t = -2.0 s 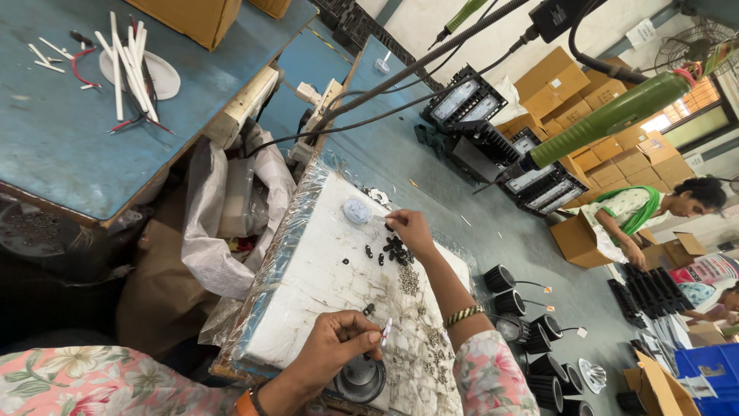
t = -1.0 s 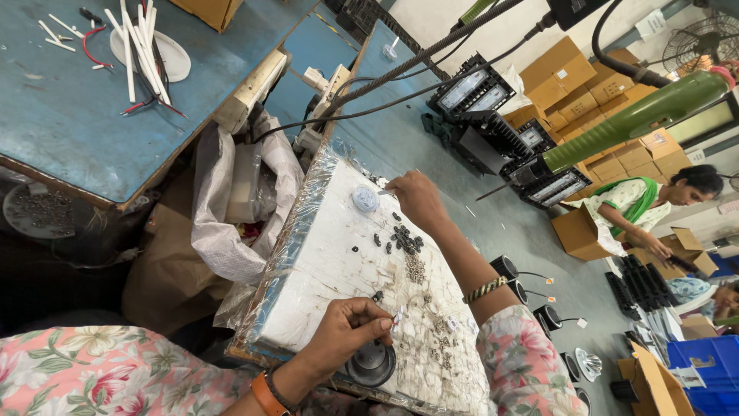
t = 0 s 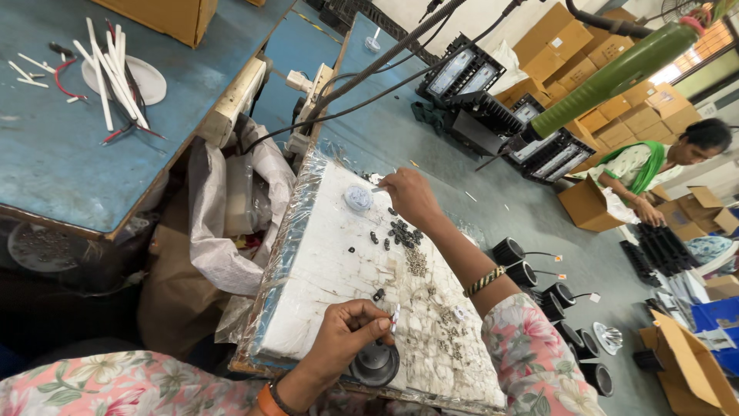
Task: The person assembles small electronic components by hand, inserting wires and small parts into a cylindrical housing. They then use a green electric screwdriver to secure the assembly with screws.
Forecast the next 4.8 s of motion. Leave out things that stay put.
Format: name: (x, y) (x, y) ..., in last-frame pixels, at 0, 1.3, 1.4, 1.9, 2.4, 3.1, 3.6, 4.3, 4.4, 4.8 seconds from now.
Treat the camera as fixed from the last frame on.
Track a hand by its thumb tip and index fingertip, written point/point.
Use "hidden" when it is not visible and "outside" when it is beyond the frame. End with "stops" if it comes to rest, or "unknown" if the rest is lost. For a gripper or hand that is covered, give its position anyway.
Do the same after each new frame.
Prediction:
white LED chip holder: (395, 318) (396, 318) (396, 318) (394, 319) (393, 320) (373, 309) (366, 316) (361, 319) (360, 318) (355, 316)
small paste applicator stick: (375, 190) (376, 205) (376, 205) (375, 207) (379, 199) (391, 309) (374, 317) (378, 324) (381, 325) (388, 324)
right hand: (388, 189)/(382, 188) (394, 202)/(381, 202) (391, 203)/(380, 202) (388, 204)/(379, 204) (386, 203)/(380, 203) (401, 324)/(405, 312) (380, 331)/(382, 318) (387, 335)/(392, 325) (390, 336)/(394, 325) (398, 334)/(403, 324)

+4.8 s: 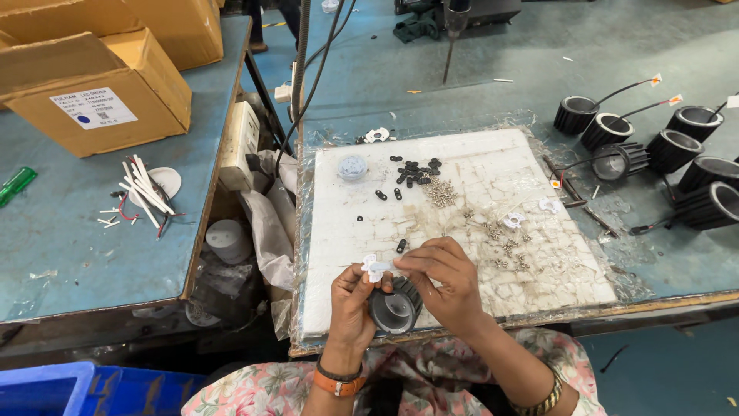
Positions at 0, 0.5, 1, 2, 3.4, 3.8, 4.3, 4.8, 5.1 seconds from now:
black cylindrical lamp housing: (395, 307) (395, 307) (395, 307) (395, 307) (395, 307) (400, 298) (407, 324) (416, 334) (409, 353)
white LED chip holder: (374, 268) (372, 266) (373, 266) (357, 269) (387, 252) (388, 251) (403, 294) (415, 312) (415, 314)
small paste applicator stick: (387, 266) (387, 266) (387, 265) (382, 228) hidden hidden hidden hidden hidden
left hand: (370, 275)/(373, 275) (368, 274)/(372, 271) (370, 275)/(373, 273) (358, 271)/(364, 270) (381, 260)/(386, 261) (381, 257)/(385, 258) (393, 304)/(391, 295) (401, 323)/(398, 315) (400, 320)/(401, 313)
right hand: (404, 269)/(399, 260) (406, 270)/(401, 260) (405, 269)/(398, 259) (404, 236)/(401, 225) (423, 273)/(425, 253) (389, 323)/(411, 272) (413, 363)/(435, 267) (416, 374)/(446, 284) (412, 398)/(431, 304)

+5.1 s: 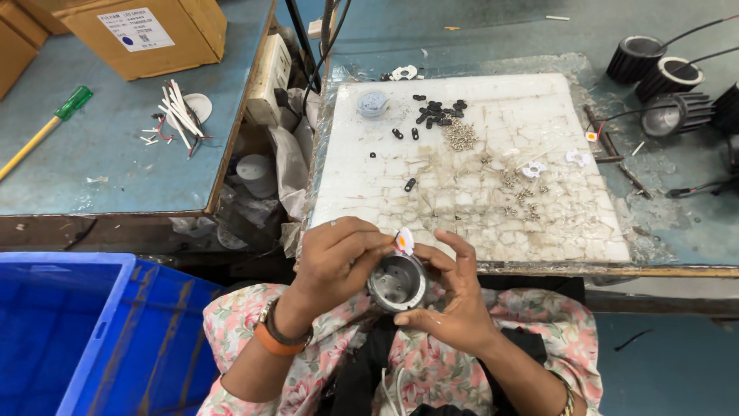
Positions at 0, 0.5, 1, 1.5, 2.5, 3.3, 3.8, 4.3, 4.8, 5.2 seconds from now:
black cylindrical lamp housing: (397, 282) (374, 287) (414, 261) (418, 261) (415, 270) (419, 268) (413, 254) stops
white LED chip holder: (403, 243) (394, 263) (423, 244) (417, 261) hidden hidden (407, 253) stops
left hand: (388, 247)/(388, 239) (375, 268)/(380, 256) (409, 247)/(409, 244) (402, 257)/(408, 247) (412, 257)/(404, 253) (416, 258)/(405, 253) (382, 286)/(399, 265) (394, 287)/(403, 266) (396, 282)/(404, 264) (395, 276)/(397, 266)
right hand: (395, 322)/(426, 241) (376, 317)/(414, 231) (405, 289)/(449, 220) (407, 293)/(449, 228) (414, 286)/(424, 265) (423, 287)/(428, 271) (426, 285)/(419, 262) (424, 285)/(419, 263) (425, 286)/(420, 260) (431, 283)/(424, 250)

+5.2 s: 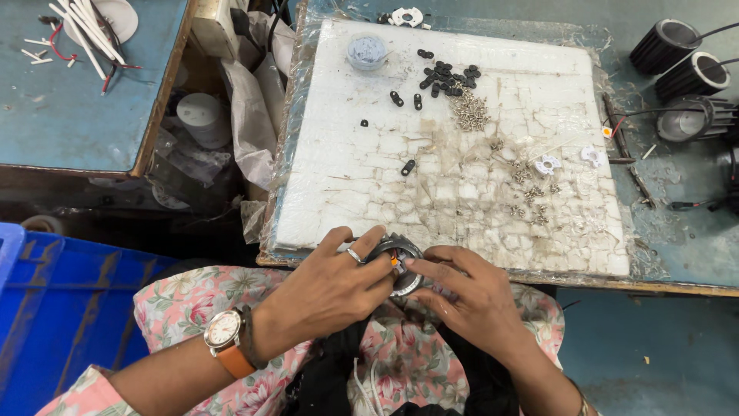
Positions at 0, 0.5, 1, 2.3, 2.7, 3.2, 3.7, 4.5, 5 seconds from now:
black cylindrical lamp housing: (395, 265) (398, 265) (424, 304) (388, 251) (388, 249) (385, 248) (393, 241) (392, 242) (390, 231)
white LED chip holder: (396, 262) (395, 262) (427, 304) (387, 248) (386, 248) (383, 249) (389, 241) (390, 239) (383, 232)
green electric screwdriver: hidden hidden hidden hidden hidden hidden hidden outside (643, 138)
left hand: (376, 292)/(378, 279) (377, 293)/(386, 276) (391, 338)/(403, 319) (364, 282)/(370, 270) (366, 280)/(370, 267) (365, 280)/(373, 265) (372, 274)/(378, 258) (379, 276)/(377, 261) (397, 294)/(377, 253)
right hand: (416, 298)/(412, 261) (413, 293)/(443, 234) (456, 259)/(421, 264) (493, 261)/(477, 240) (509, 200)/(498, 176) unknown

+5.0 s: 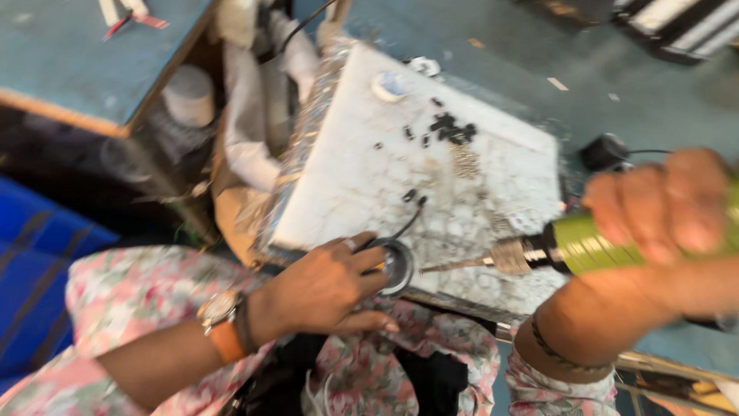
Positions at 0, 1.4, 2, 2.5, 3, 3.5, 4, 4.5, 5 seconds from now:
green electric screwdriver: (624, 237) (593, 253) (615, 219) (603, 220) (615, 206) outside (686, 117) (618, 243) (604, 247)
left hand: (388, 328)/(371, 284) (391, 303)/(385, 280) (378, 301)/(383, 282) (375, 300)/(385, 282) (375, 296)/(385, 280) (373, 307)/(376, 287) (366, 309)/(370, 287) (395, 318)/(384, 277) (391, 295)/(384, 281)
right hand: outside/(699, 228) outside/(651, 222) outside/(612, 204) outside/(572, 211) (722, 283)/(541, 210) outside/(732, 118) (731, 151)/(625, 113) outside/(677, 203) outside/(660, 206)

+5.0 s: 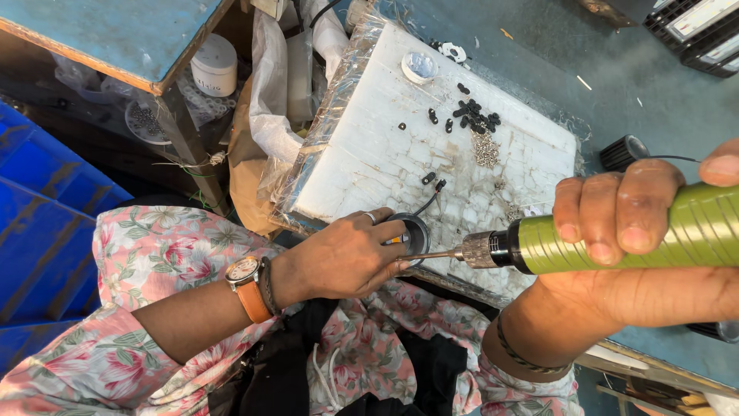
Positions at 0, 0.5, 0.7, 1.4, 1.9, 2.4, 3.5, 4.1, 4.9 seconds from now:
black cylindrical lamp housing: (405, 238) (407, 239) (407, 239) (407, 239) (401, 236) (399, 267) (401, 240) (397, 251) (398, 246)
white LED chip holder: (398, 239) (399, 240) (399, 240) (399, 240) (394, 238) (401, 267) (400, 240) stops
green electric screwdriver: (629, 237) (638, 231) (636, 232) (645, 240) (671, 246) (647, 247) (636, 245) (634, 242) (628, 238)
left hand: (404, 271)/(397, 256) (398, 276)/(401, 253) (397, 276)/(400, 253) (402, 282)/(395, 257) (379, 269)/(391, 252) (384, 295)/(405, 255) (372, 255)/(386, 252) (366, 270)/(385, 260) (369, 268)/(383, 257)
right hand: outside/(697, 197) outside/(685, 201) outside/(683, 204) outside/(718, 196) outside/(737, 263) outside/(721, 239) outside/(686, 218) (732, 243)/(659, 253) (710, 249)/(683, 229)

